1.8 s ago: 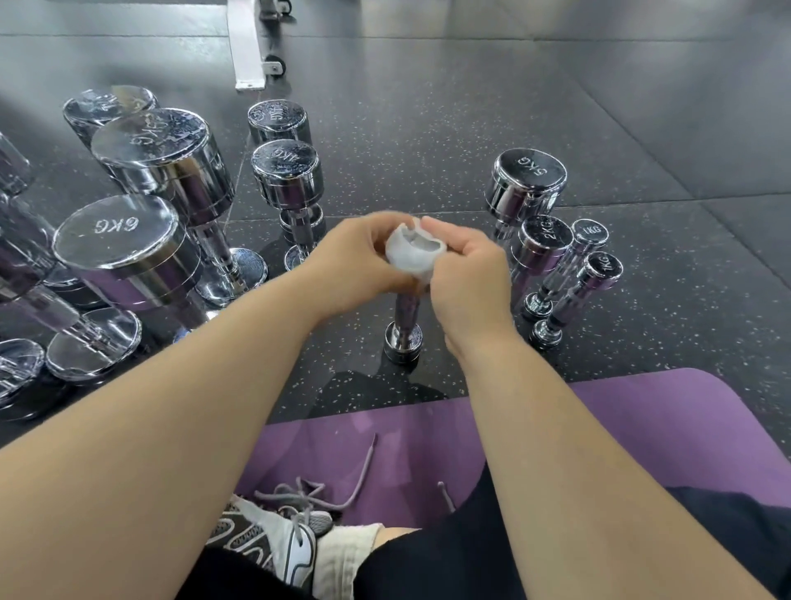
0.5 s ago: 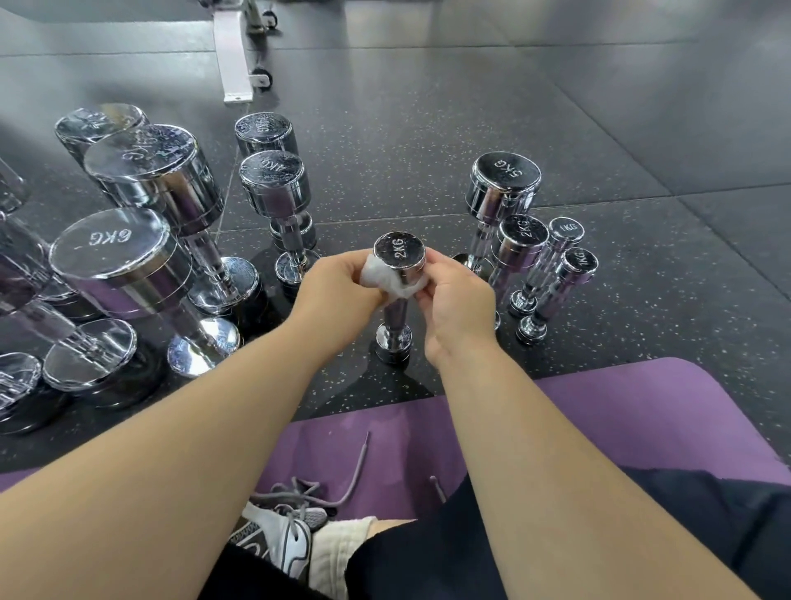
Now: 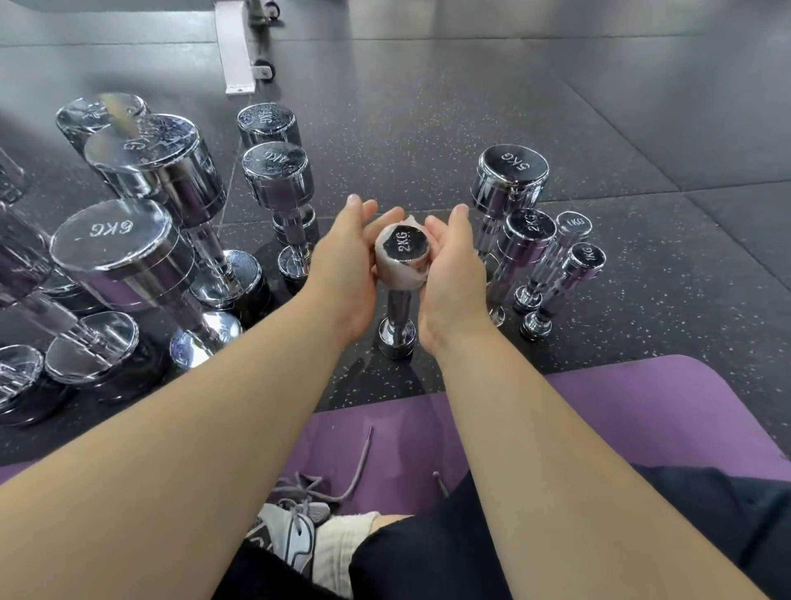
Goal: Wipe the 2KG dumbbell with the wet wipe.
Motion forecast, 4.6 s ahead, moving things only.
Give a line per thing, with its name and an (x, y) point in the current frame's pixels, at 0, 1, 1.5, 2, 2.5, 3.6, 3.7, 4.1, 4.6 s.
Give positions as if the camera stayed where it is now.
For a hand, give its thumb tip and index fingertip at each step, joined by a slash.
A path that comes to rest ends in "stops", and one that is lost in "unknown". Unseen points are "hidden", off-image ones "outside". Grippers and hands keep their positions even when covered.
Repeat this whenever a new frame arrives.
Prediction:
chrome 2KG dumbbell: (399, 294) (401, 293) (401, 291) (333, 353) (344, 355) (343, 334) (337, 331) stops
white wet wipe: (397, 267) (397, 286) (406, 305) (365, 363) (361, 357) (325, 343) (324, 346) (316, 358) (312, 352)
left hand: (355, 198)/(383, 207) (390, 291)/(418, 268) (412, 303)/(416, 306) (358, 362)/(358, 347) (373, 360)/(354, 334) (310, 347)/(311, 332) (337, 347)/(340, 321) (322, 330)/(311, 328) (306, 340)/(309, 314)
right hand: (451, 206)/(415, 217) (399, 294)/(388, 266) (419, 269)/(405, 233) (386, 334)/(398, 345) (389, 363)/(382, 340) (380, 343)/(385, 303) (379, 345)/(384, 301) (378, 343)/(384, 301) (374, 339)/(380, 296)

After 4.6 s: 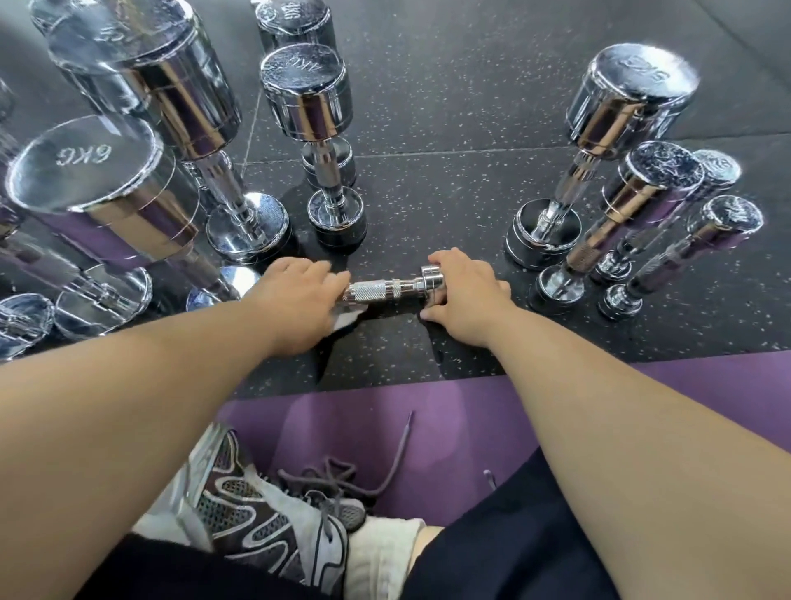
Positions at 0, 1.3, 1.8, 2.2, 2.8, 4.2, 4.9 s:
chrome 2KG dumbbell: (373, 291) (372, 295) (367, 307) (367, 307) (353, 289) (410, 193) (435, 213)
white wet wipe: (346, 317) (384, 264) (401, 259) (411, 280) (395, 273) (441, 176) (411, 174)
left hand: (339, 304)/(343, 273) (379, 244)/(401, 246) (389, 258)/(391, 259) (330, 296)/(362, 281) (303, 306)/(304, 277) (440, 146)/(414, 179) (430, 97)/(449, 171)
right hand: (418, 307)/(427, 255) (404, 281)/(412, 237) (421, 240)/(397, 221) (430, 271)/(423, 277) (421, 283)/(392, 260) (447, 195)/(413, 193) (438, 213)/(422, 217)

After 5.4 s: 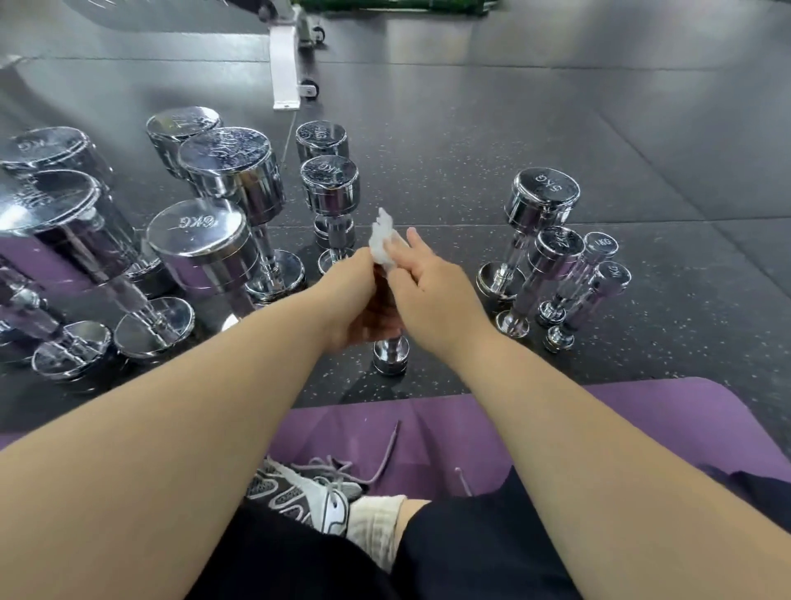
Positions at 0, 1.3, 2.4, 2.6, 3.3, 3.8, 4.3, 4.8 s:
white wet wipe: (383, 239) (403, 250) (394, 248) (392, 247) (397, 265) (390, 274) (360, 252) (415, 251)
left hand: (393, 260)/(415, 287) (399, 282)/(397, 266) (406, 242)/(404, 260) (378, 244)/(404, 268) (421, 287)/(414, 249) (429, 278)/(391, 267) (366, 267)/(374, 271) (389, 279)/(394, 236)
right hand: (393, 267)/(373, 240) (380, 317)/(383, 301) (394, 314)/(382, 305) (378, 310)/(382, 301) (396, 306)/(391, 299) (399, 315)/(384, 313) (384, 310)/(382, 308) (419, 266)/(418, 253)

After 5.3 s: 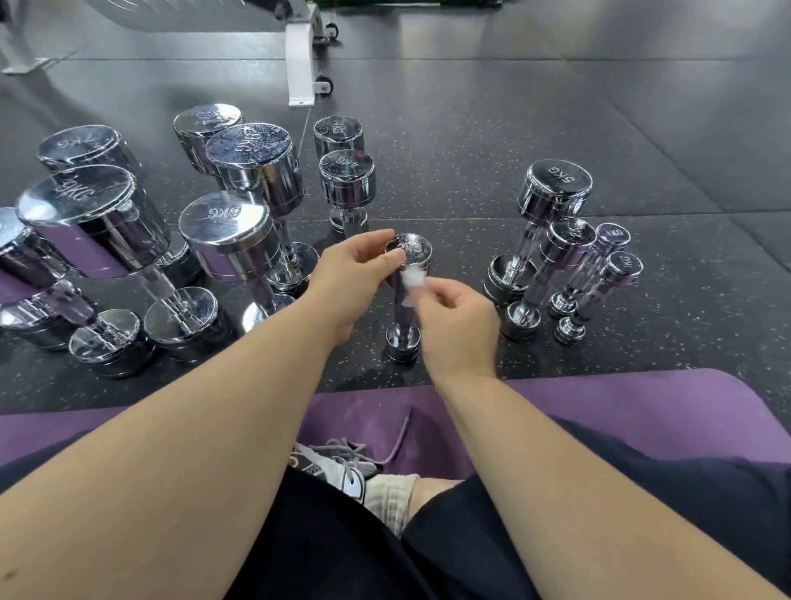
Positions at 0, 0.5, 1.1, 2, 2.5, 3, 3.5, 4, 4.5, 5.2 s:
white wet wipe: (413, 281) (448, 242) (440, 252) (428, 267) (421, 239) (415, 247) (395, 243) (388, 283) (407, 248) (409, 235)
left hand: (405, 253)/(399, 232) (417, 254)/(417, 239) (402, 261)/(400, 239) (394, 254)/(402, 247) (384, 273)/(413, 254) (382, 279)/(410, 250) (380, 253)/(404, 236) (398, 301)/(422, 302) (399, 265)/(407, 246) (400, 299)/(418, 253)
right hand: (409, 274)/(405, 286) (449, 241)/(444, 241) (441, 216)/(402, 256) (422, 278)/(429, 276) (433, 252)/(413, 252) (417, 256)/(408, 250) (411, 280)/(445, 216) (428, 285)/(442, 232) (416, 252)/(409, 238) (424, 267)/(415, 278)

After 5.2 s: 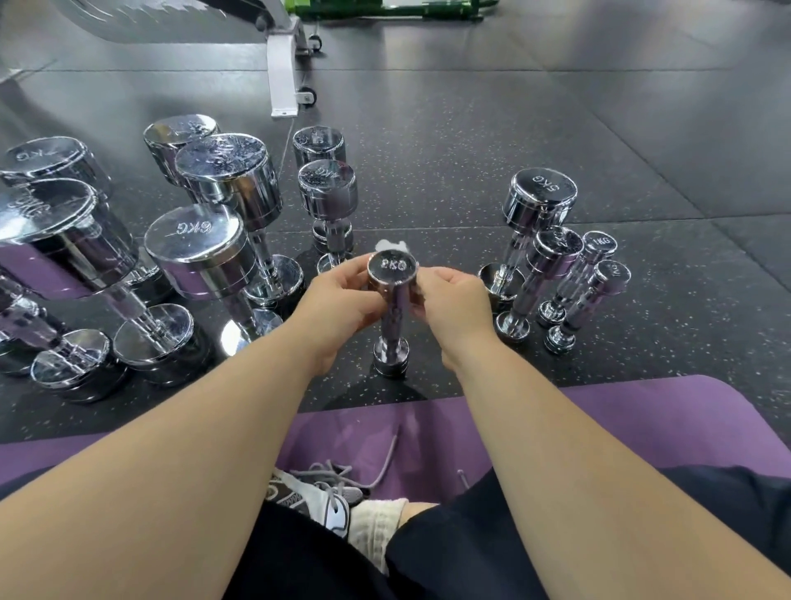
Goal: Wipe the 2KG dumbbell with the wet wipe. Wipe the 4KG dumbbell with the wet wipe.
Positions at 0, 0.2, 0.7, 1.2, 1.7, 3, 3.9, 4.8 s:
chrome 2KG dumbbell: (392, 313) (394, 314) (452, 272) (459, 283) (480, 271) stops
white wet wipe: (392, 246) (420, 284) (446, 288) (467, 291) hidden (396, 216) (358, 227) (335, 267)
chrome 4KG dumbbell: (332, 223) (332, 223) (332, 223) (332, 223) (332, 223) (359, 260) (369, 297) (370, 295)
left hand: (383, 313)/(401, 265) (409, 323)/(409, 297) (461, 277)/(459, 264) (465, 295)/(465, 283) (483, 273)/(488, 266) (342, 208)/(358, 219) (304, 227)/(361, 240) (291, 228)/(360, 239)
right hand: (408, 279)/(400, 291) (399, 323)/(403, 306) (469, 284)/(447, 246) (464, 307)/(447, 296) (477, 283)/(463, 276) (391, 208)/(380, 209) (358, 235)/(349, 195) (345, 257)/(324, 244)

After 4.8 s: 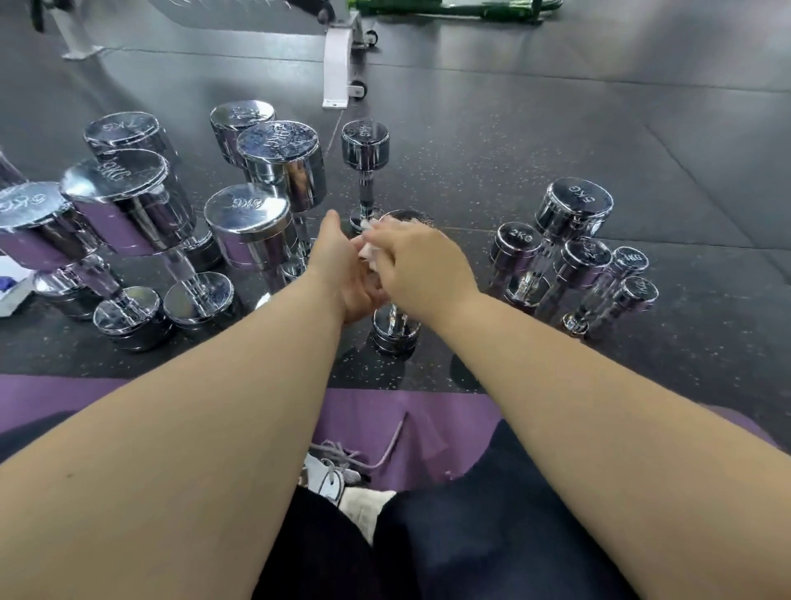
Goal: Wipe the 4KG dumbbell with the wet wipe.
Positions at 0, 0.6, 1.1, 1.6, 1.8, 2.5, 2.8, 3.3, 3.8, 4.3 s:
white wet wipe: (368, 254) (378, 237) (394, 229) (386, 247) (412, 230) (426, 248) (392, 229) (378, 241) (365, 253) (366, 258)
left hand: (332, 214)/(394, 231) (350, 218)/(395, 236) (350, 216)/(397, 235) (350, 216)/(394, 235) (352, 217)/(395, 239) (427, 235)/(433, 220) (366, 225)/(364, 230) (369, 248)/(384, 245) (375, 258)/(387, 249) (374, 260)/(368, 231)
right hand: (379, 245)/(361, 232) (392, 229)/(390, 219) (420, 224)/(407, 195) (395, 237)/(374, 216) (423, 215)/(404, 201) (435, 245)/(435, 216) (438, 229)/(438, 204) (439, 236)/(429, 214) (435, 236)/(426, 217) (431, 233)/(417, 225)

